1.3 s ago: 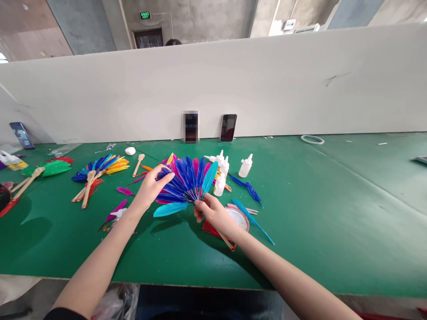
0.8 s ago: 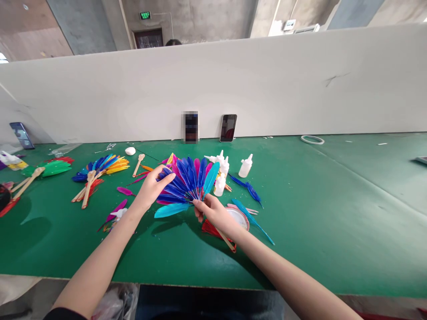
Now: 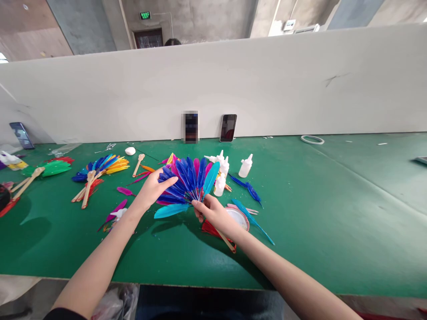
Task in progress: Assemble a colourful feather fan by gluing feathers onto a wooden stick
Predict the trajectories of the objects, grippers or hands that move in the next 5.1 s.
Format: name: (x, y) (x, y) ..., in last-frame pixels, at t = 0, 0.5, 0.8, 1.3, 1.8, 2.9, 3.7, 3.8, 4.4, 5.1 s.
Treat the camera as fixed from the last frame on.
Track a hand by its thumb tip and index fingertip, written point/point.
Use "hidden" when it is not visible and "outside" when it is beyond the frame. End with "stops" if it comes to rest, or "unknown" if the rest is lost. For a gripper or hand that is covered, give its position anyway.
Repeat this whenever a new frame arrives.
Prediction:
blue and pink feather fan with wooden handle: (190, 187) (190, 187) (189, 187) (190, 187) (189, 185) (199, 178) (199, 177) (199, 177) (191, 183) (190, 186)
left hand: (178, 176)/(177, 174) (179, 176)/(177, 172) (179, 175)/(178, 172) (178, 175)/(177, 174) (172, 169)/(168, 166) (199, 202)/(201, 190) (199, 202)/(201, 191) (198, 201)/(200, 190) (173, 171)/(169, 166) (175, 173)/(171, 175)
right hand: (190, 200)/(201, 207) (191, 199)/(201, 207) (191, 200)/(200, 207) (192, 201)/(200, 207) (195, 208)/(194, 206) (201, 205)/(200, 196) (201, 204)/(199, 196) (200, 204)/(198, 196) (192, 200)/(199, 206) (190, 201)/(199, 207)

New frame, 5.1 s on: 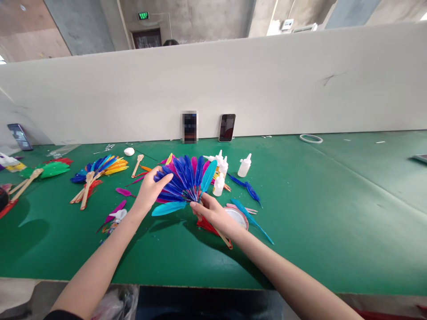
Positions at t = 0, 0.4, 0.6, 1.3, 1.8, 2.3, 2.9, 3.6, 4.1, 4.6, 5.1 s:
blue and pink feather fan with wooden handle: (188, 186) (195, 182) (197, 181) (197, 180) (197, 180) (197, 180) (197, 180) (192, 182) (190, 184) (190, 184) (196, 181)
left hand: (173, 173)/(169, 175) (179, 182)/(180, 174) (194, 200)/(198, 191) (197, 203)/(199, 191) (197, 203)/(200, 192) (196, 203)/(198, 191) (197, 202)/(200, 191) (169, 169)/(167, 163) (175, 173)/(172, 173) (175, 174)/(173, 173) (172, 177)/(172, 169)
right hand: (189, 202)/(197, 207) (192, 198)/(198, 201) (193, 197)/(199, 201) (193, 197)/(197, 198) (195, 198)/(197, 198) (196, 199)/(197, 197) (196, 198)/(197, 198) (193, 196)/(199, 203) (190, 198)/(199, 206) (190, 198)/(200, 207) (194, 196)/(199, 201)

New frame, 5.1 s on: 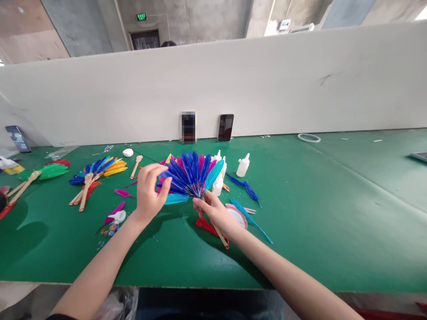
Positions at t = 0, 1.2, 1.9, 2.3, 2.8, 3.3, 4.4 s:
left hand: (170, 178)/(170, 169) (196, 203)/(199, 192) stops

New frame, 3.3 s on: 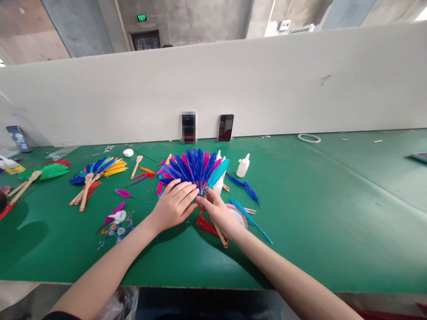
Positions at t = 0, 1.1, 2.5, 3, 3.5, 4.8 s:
blue and pink feather fan with wooden handle: (197, 179) (197, 179) (189, 185) stops
left hand: (196, 203)/(201, 192) (196, 202)/(200, 192) (169, 171)/(168, 172) (176, 177)/(176, 174) (179, 179)/(178, 176) (177, 178)/(177, 173)
right hand: (195, 196)/(199, 198) (195, 196)/(197, 197) (190, 197)/(199, 206) (190, 198)/(198, 210) (189, 199)/(198, 210) (193, 205)/(196, 208)

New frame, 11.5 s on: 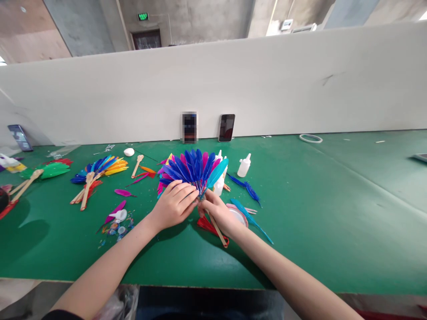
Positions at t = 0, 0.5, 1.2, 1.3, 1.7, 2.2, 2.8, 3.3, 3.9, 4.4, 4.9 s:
blue and pink feather fan with wooden handle: (197, 179) (197, 179) (201, 176) (204, 173) (205, 172) (200, 176) (197, 176) (199, 177) (200, 178) (196, 174) (196, 173)
left hand: (195, 201)/(201, 194) (195, 202)/(201, 194) (193, 203)/(194, 203) (194, 205)/(191, 208) (200, 200)/(201, 200) (208, 209)/(205, 206) (209, 205)/(206, 210) (211, 208)/(208, 212) (211, 209)/(208, 214) (207, 204)/(206, 210) (204, 203)/(204, 208)
right hand: (199, 202)/(196, 197) (199, 203)/(195, 196) (200, 196)/(203, 197) (204, 188)/(205, 195) (206, 184)/(203, 193) (200, 190)/(206, 200) (203, 185)/(203, 198) (205, 183)/(200, 198) (204, 183)/(204, 195) (204, 185)/(202, 200) (202, 186)/(201, 203)

